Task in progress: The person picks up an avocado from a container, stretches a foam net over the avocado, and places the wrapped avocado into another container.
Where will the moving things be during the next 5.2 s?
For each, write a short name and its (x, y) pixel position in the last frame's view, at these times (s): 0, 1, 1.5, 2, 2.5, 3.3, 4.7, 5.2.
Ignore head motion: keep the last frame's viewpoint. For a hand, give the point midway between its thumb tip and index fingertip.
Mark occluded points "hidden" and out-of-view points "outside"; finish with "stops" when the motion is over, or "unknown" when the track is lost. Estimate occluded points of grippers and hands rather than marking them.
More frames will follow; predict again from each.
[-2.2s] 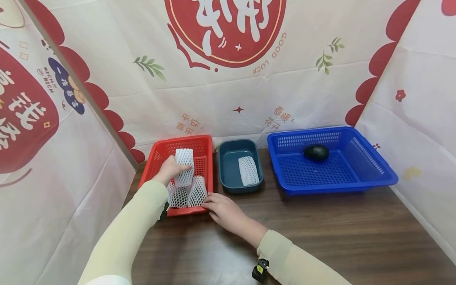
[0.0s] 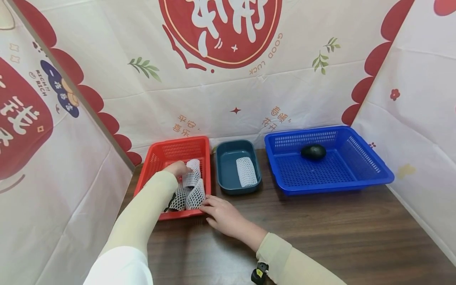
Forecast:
dark green avocado: (313, 152) (313, 152) (313, 152) (313, 152) (313, 152) (309, 152) (316, 162) (308, 160)
left hand: (197, 170) (209, 163) (250, 168) (285, 182) (300, 190) stops
right hand: (210, 213) (248, 179) (271, 165) (290, 161) (308, 156) (320, 152) (317, 159) (309, 151)

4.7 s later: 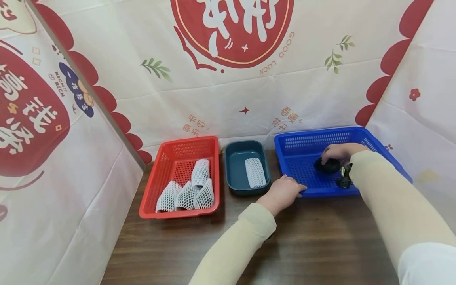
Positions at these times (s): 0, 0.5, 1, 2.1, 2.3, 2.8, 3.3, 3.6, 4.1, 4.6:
dark green avocado: (327, 165) (318, 162) (309, 168) (272, 194) (270, 194) (259, 200) (254, 203) stops
left hand: (311, 192) (311, 190) (296, 175) (267, 186) (264, 189) (255, 198) (251, 201) (251, 200) (248, 199) (250, 194)
right hand: (329, 160) (320, 153) (313, 156) (286, 185) (285, 190) (277, 197) (271, 199) (270, 199) (270, 197) (267, 191)

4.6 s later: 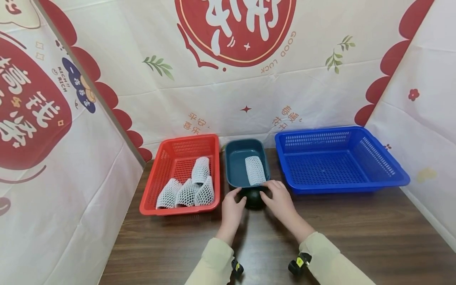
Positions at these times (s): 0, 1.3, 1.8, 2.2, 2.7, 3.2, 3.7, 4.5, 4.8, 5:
white foam net sleeve: (255, 170) (255, 170) (252, 167) (253, 167) (241, 168) (248, 168) (250, 188) (241, 195) (238, 198) (237, 194)
left hand: (250, 191) (251, 191) (249, 191) (249, 191) (248, 190) (249, 186) (254, 190) (246, 193) (242, 196) (240, 194)
right hand: (267, 188) (258, 184) (249, 183) (250, 184) (259, 177) (265, 169) (262, 179) (265, 184) (266, 192) (266, 194)

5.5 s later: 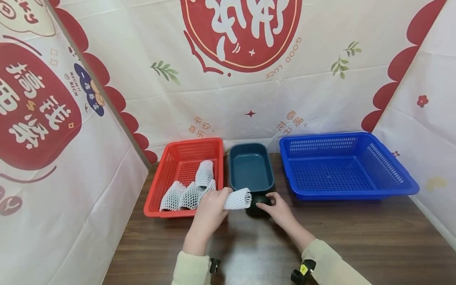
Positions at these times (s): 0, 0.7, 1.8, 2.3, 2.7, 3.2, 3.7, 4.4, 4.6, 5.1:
dark green avocado: (259, 205) (269, 193) (250, 203) (246, 205) (244, 206) (242, 207) (243, 211) (243, 210) (243, 211) (247, 208)
white foam net sleeve: (236, 199) (232, 201) (240, 204) (237, 205) (239, 206) (243, 207) (243, 210) (243, 210) (245, 211) (248, 208)
left hand: (239, 198) (236, 203) (246, 203) (246, 201) (249, 200) (254, 199) (261, 203) (262, 206) (262, 206) (258, 202)
right hand: (270, 199) (283, 188) (263, 199) (264, 203) (262, 205) (262, 205) (261, 208) (263, 206) (272, 198) (259, 204)

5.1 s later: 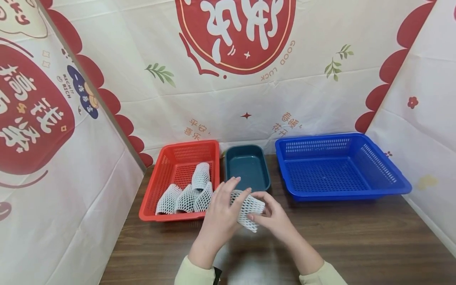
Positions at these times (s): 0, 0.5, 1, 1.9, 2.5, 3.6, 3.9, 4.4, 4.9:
dark green avocado: (244, 209) (243, 208) (248, 194) (237, 198) (236, 203) (240, 202) (242, 203) (232, 196) (205, 184)
white foam net sleeve: (245, 210) (243, 208) (248, 195) (238, 199) (236, 203) (240, 202) (242, 203) (232, 196) (205, 184)
left hand: (255, 203) (250, 201) (239, 190) (243, 191) (240, 190) (234, 191) (236, 198) (235, 200) (212, 186)
right hand: (256, 205) (257, 202) (260, 198) (251, 201) (247, 204) (256, 201) (252, 198) (239, 189) (228, 191)

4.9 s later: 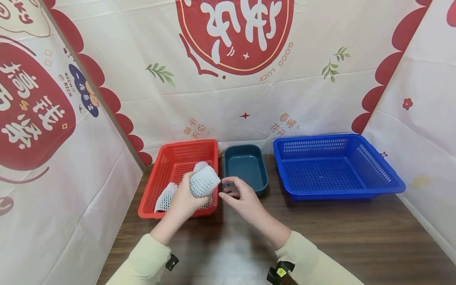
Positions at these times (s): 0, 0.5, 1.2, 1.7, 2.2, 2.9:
dark green avocado: (204, 182) (181, 168) (182, 173) (179, 172) (183, 175) (184, 176)
white foam net sleeve: (204, 182) (181, 167) (182, 172) (179, 171) (183, 174) (184, 175)
left hand: (211, 185) (189, 167) (191, 173) (187, 171) (191, 175) (191, 176)
right hand: (227, 189) (217, 212) stops

